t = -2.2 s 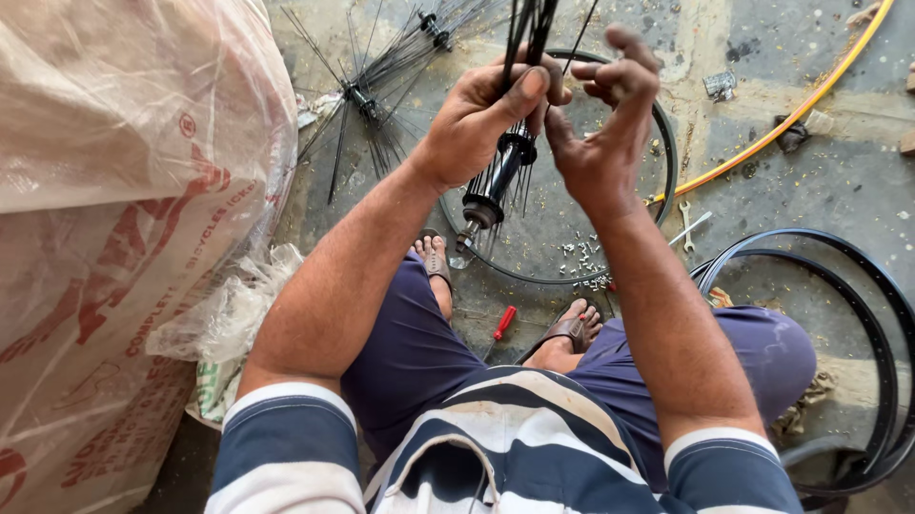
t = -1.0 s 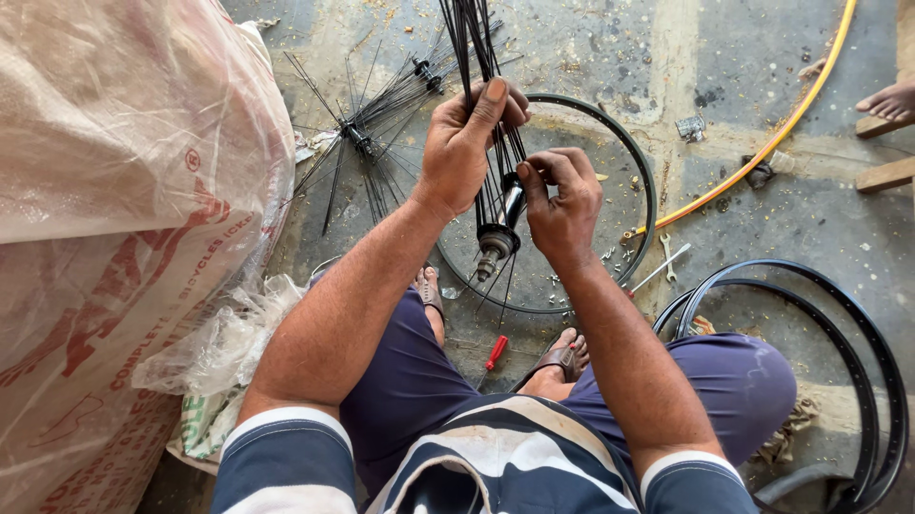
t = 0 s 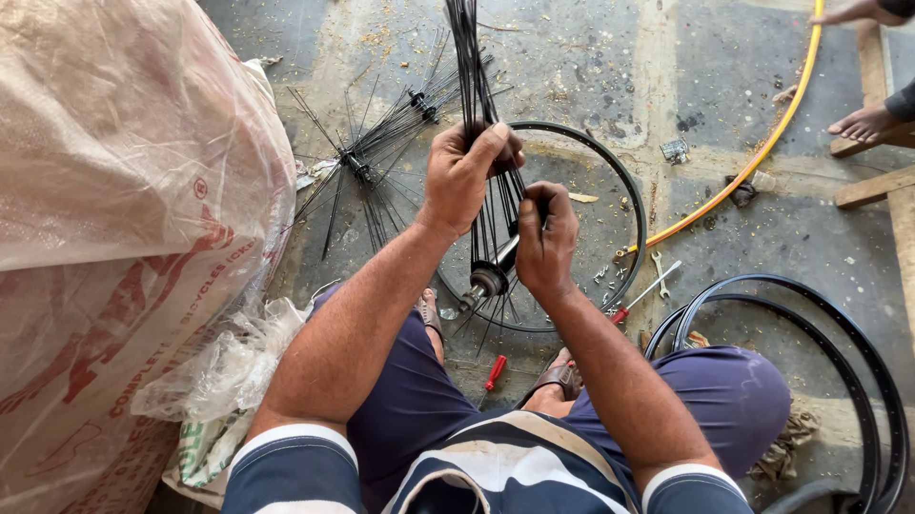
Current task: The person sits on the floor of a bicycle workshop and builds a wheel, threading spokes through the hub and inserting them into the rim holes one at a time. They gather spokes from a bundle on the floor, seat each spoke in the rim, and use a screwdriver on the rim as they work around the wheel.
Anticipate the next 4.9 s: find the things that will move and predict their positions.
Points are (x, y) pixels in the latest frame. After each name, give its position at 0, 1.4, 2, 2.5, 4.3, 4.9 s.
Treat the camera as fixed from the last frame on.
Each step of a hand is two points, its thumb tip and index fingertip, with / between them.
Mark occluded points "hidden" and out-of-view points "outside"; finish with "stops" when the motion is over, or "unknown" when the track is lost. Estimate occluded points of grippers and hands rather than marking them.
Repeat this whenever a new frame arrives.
black wheel hub with spokes: (503, 257) (476, 205) (476, 203) (466, 203) (465, 212) (450, 200)
left hand: (499, 128)/(512, 146) (498, 64)/(512, 81) (468, 79)/(470, 108) (410, 68)/(421, 111) unknown
right hand: (528, 197)/(528, 195) (555, 208)/(534, 216) (474, 290)/(493, 204) (474, 273)/(469, 242) (461, 267)/(437, 194) (459, 296)/(432, 236)

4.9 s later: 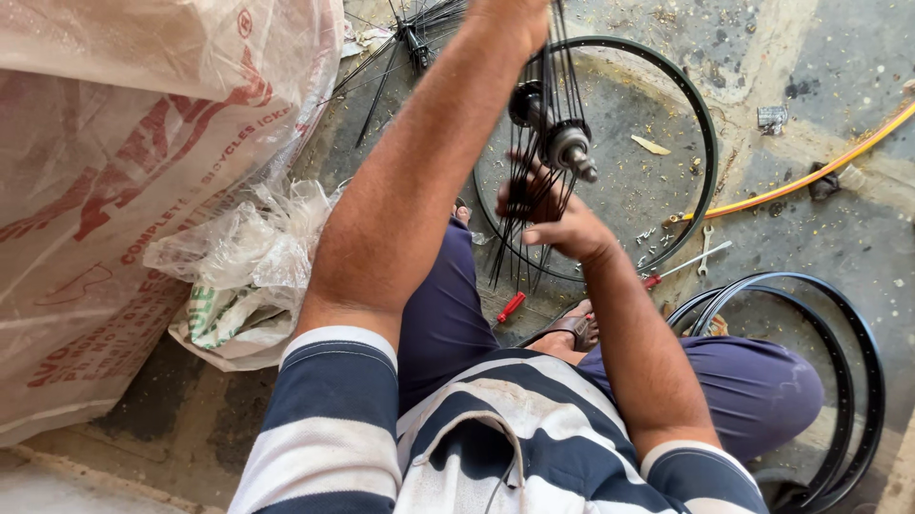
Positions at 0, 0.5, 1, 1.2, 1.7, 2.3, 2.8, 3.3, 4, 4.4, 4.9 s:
black wheel hub with spokes: (549, 126) (538, 121) (591, 172) (579, 182) (610, 161) (613, 159) (618, 157) (612, 166) (623, 158) stops
right hand: (529, 239)/(512, 161) (538, 266)/(535, 259) (560, 242)/(561, 257) (566, 241)/(568, 252) (575, 220)/(573, 237) (556, 265)/(559, 245) (605, 168)/(602, 166) (600, 186)/(605, 195) (584, 174)/(581, 179) (630, 171)/(631, 173) (626, 184)/(628, 176)

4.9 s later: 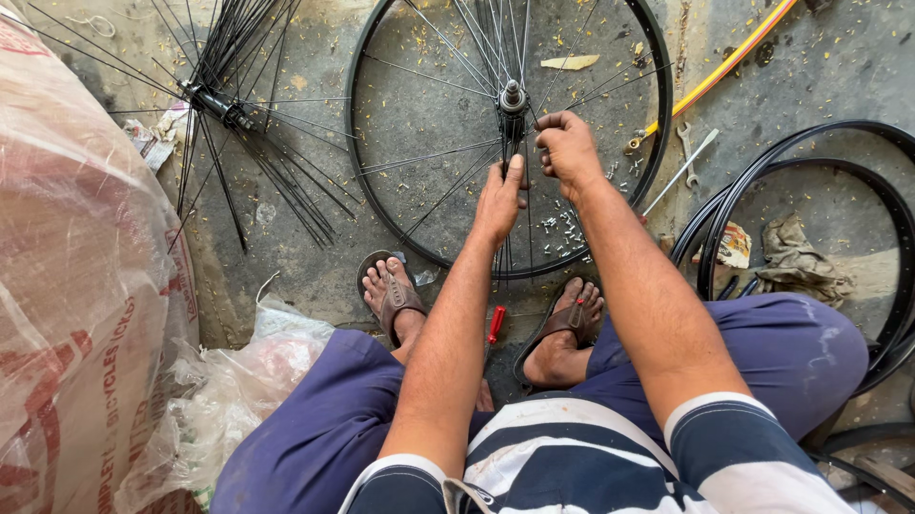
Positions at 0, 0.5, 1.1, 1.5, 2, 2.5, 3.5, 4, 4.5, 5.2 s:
left hand: (527, 145)/(519, 154) (531, 170)/(518, 156) (536, 159)/(526, 155) (533, 157)/(530, 153) (537, 159)/(538, 154) (529, 165)/(524, 159) (528, 173)/(526, 164) (530, 176)/(534, 171) (543, 156)/(531, 154) (563, 175)/(531, 151)
right hand: (533, 135)/(533, 120) (521, 129)/(521, 118) (529, 142)/(525, 139) (525, 132)/(527, 118) (521, 132)/(522, 118) (519, 140)/(523, 126) (509, 140)/(515, 121) (505, 143)/(516, 120) (554, 191)/(545, 177) (621, 176)/(638, 175)

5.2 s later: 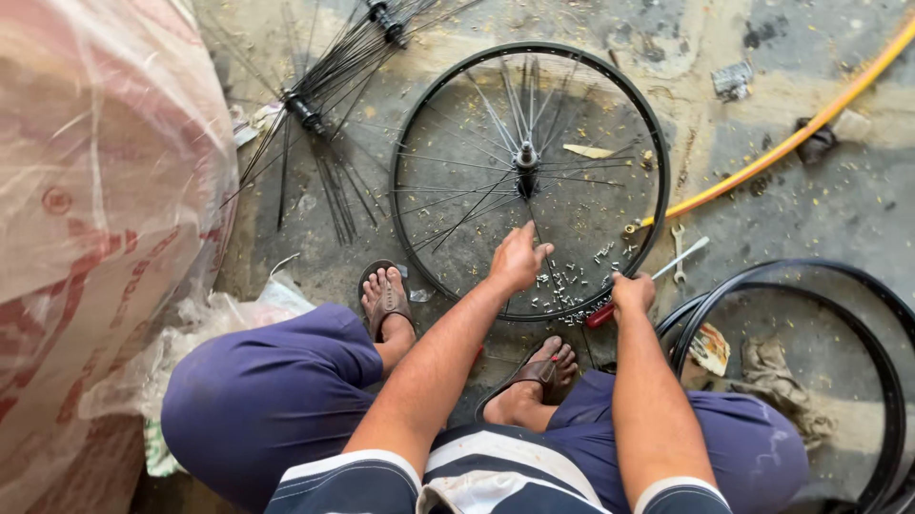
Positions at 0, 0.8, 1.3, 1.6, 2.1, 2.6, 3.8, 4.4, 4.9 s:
black bicycle rim: (529, 181) (522, 158) (516, 229) (518, 294) (524, 259) (551, 252) (560, 266) (529, 240) (519, 237)
left hand: (556, 240)/(535, 215) (549, 226)/(533, 205) (544, 227)/(521, 207) (539, 231)/(515, 210) (539, 238)/(516, 218) (540, 242)/(519, 223) (544, 248)/(521, 245) (539, 251)/(519, 224) (529, 260)/(509, 232)
right hand: (610, 259)/(627, 262) (658, 277)/(653, 282) (704, 298)/(670, 311) (720, 295)/(689, 301) (728, 281)/(696, 310) (725, 288)/(692, 315) (742, 290)/(706, 315) (738, 273)/(713, 300) (694, 237)/(693, 246)

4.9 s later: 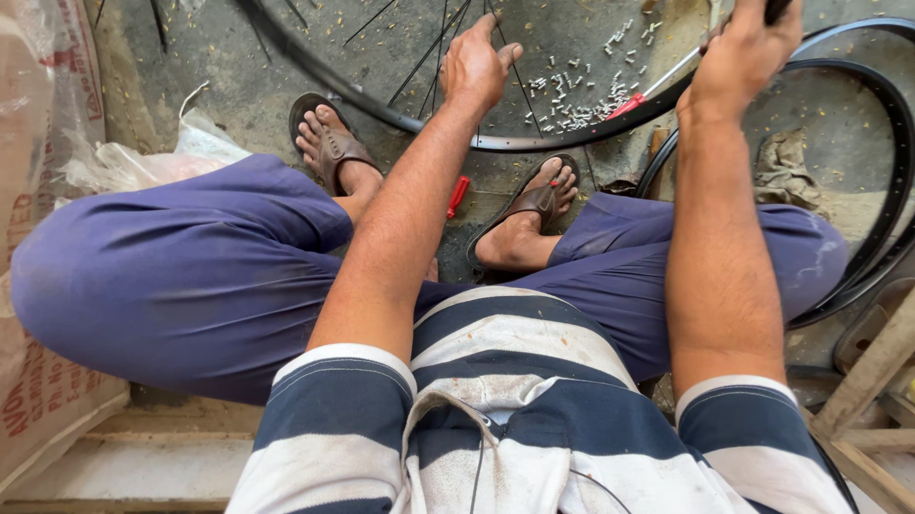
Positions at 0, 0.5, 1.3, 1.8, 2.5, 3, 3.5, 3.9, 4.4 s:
black bicycle rim: (508, 14) (530, 18) (528, 17) outside outside outside outside stops
left hand: (529, 35)/outside (530, 57)/(506, 27) (529, 65)/(511, 35) (540, 75)/(509, 48) (510, 57)/(541, 7) stops
right hand: outside outside outside outside (601, 24)/(601, 25) (592, 48)/(592, 44) (583, 66)/(588, 54) (583, 64)/(589, 54) (584, 58)/(590, 50)

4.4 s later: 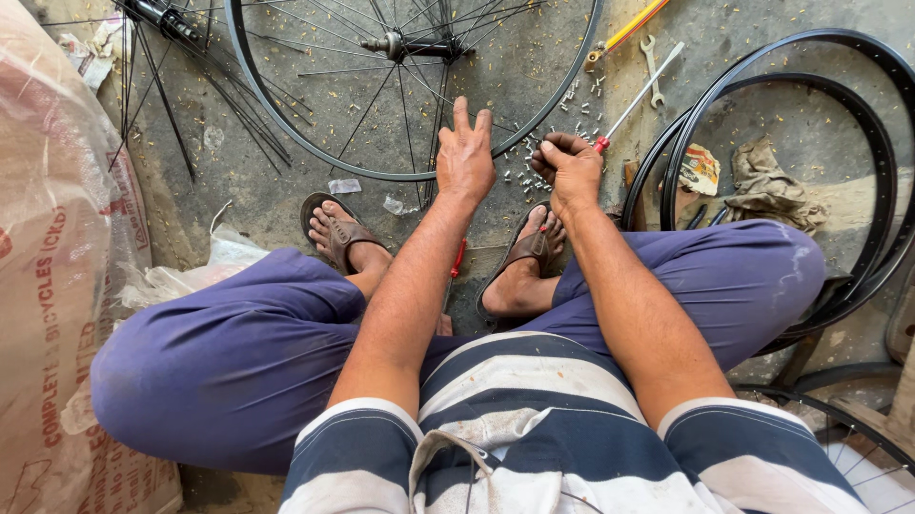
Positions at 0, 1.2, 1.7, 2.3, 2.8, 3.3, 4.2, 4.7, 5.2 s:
black bicycle rim: (413, 21) (412, 17) (412, 19) (417, 24) (436, 10) (426, 2) (425, 6) stops
left hand: (477, 140)/(492, 94) (479, 138)/(492, 87) (478, 138)/(491, 84) (519, 135)/(482, 92) (526, 133)/(513, 116) (529, 131)/(517, 114) stops
right hand: (540, 129)/(543, 122) (545, 110)/(540, 140) (548, 107)/(541, 143) (564, 80)/(554, 111) (508, 131)/(509, 131) (534, 146)/(533, 138) (537, 146)/(545, 139) (543, 139)/(554, 133) (548, 137)/(550, 138)

